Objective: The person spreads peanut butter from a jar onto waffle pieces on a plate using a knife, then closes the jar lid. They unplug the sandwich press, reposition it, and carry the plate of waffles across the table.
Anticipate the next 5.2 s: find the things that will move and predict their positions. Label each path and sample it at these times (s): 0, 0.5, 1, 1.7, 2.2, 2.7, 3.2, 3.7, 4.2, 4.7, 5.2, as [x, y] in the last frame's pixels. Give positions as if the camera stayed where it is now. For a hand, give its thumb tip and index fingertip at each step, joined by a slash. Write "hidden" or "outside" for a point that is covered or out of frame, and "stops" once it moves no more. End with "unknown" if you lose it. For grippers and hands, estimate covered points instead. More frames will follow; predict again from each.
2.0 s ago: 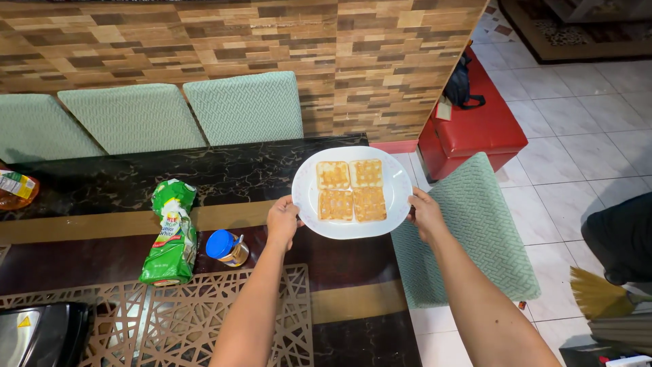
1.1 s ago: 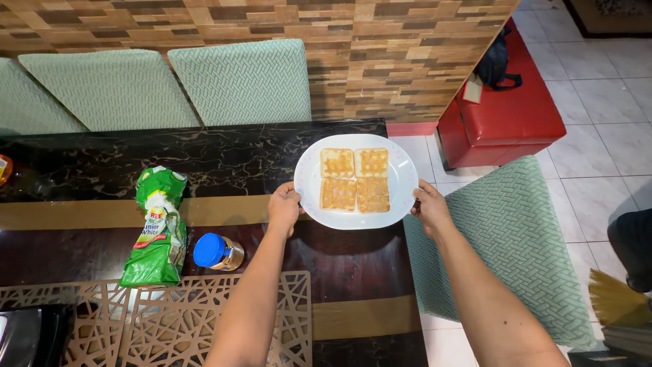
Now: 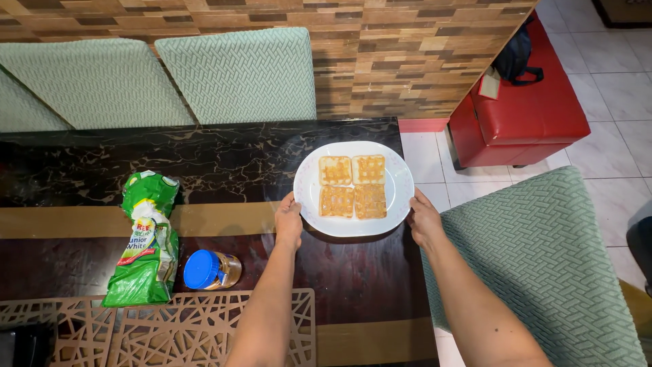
left hand: [299, 203]/[301, 191] [298, 204]/[301, 192] [299, 205]/[300, 192] [299, 205]/[299, 192] [299, 206]/[298, 192] [300, 204]/[289, 194] [305, 207]/[286, 198] [309, 224]/[285, 212] [319, 244]/[307, 226] [336, 249]/[314, 222] [341, 251]/[317, 218]
right hand: [411, 198]/[406, 186] [406, 199]/[402, 187] [406, 202]/[403, 188] [406, 202]/[405, 194] [405, 206]/[401, 194] [406, 205]/[403, 196] [404, 205]/[404, 195] [403, 218]/[411, 210] [393, 231]/[398, 215] [391, 241]/[400, 215] [386, 249]/[398, 217]

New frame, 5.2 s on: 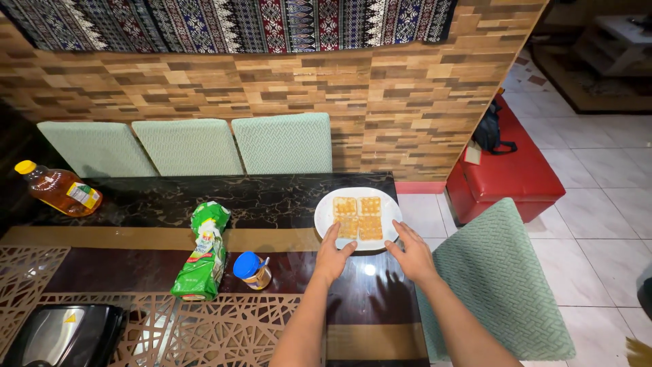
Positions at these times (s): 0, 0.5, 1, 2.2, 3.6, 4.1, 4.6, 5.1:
left hand: [354, 244]/[336, 222] [353, 244]/[335, 219] [350, 248]/[332, 222] [334, 271]/[317, 236] [275, 317]/[259, 275] [252, 327]/[237, 284] [246, 335]/[232, 291] [240, 358]/[229, 309]
right hand: [388, 243]/[396, 221] [388, 247]/[396, 222] [386, 250]/[395, 224] [379, 275]/[394, 246] [335, 311]/[354, 277] [318, 319]/[338, 283] [314, 326]/[335, 290] [304, 349]/[324, 309]

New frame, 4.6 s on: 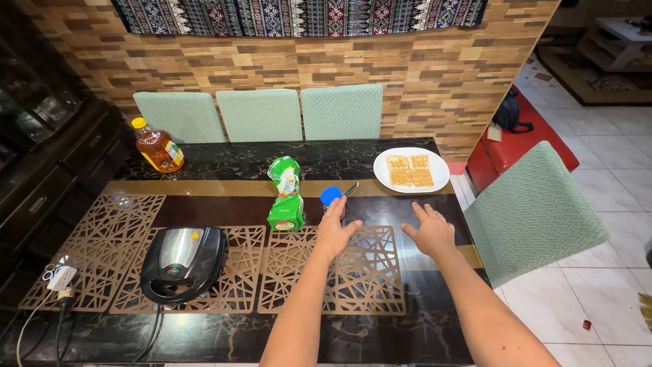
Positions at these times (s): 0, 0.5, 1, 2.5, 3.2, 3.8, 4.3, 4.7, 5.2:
left hand: [360, 224]/[343, 197] [360, 236]/[344, 208] [363, 254]/[345, 226] [360, 258]/[339, 233] [334, 257]/[318, 229] [299, 251]/[287, 225] [281, 256]/[269, 228] [283, 254]/[272, 225] [289, 249]/[276, 221]
right hand: [403, 227]/[415, 204] [401, 238]/[412, 213] [390, 259]/[398, 234] [390, 257]/[396, 233] [366, 256]/[375, 231] [332, 254]/[344, 230] [313, 259]/[324, 233] [313, 259]/[326, 234] [323, 253]/[331, 226]

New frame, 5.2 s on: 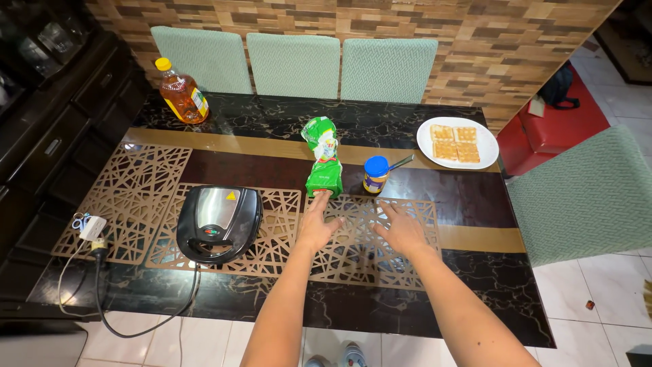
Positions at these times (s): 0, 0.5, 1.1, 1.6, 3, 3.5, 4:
left hand: [343, 222]/[326, 192] [347, 219]/[328, 189] [346, 216]/[327, 187] [329, 213]/[312, 183] [246, 227]/[236, 197] [245, 228]/[234, 198] [232, 224]/[222, 194]
right hand: [374, 228]/[382, 201] [376, 223]/[383, 198] [377, 223]/[383, 199] [365, 221]/[373, 195] [286, 232]/[303, 204] [283, 227]/[297, 199] [275, 225]/[289, 198]

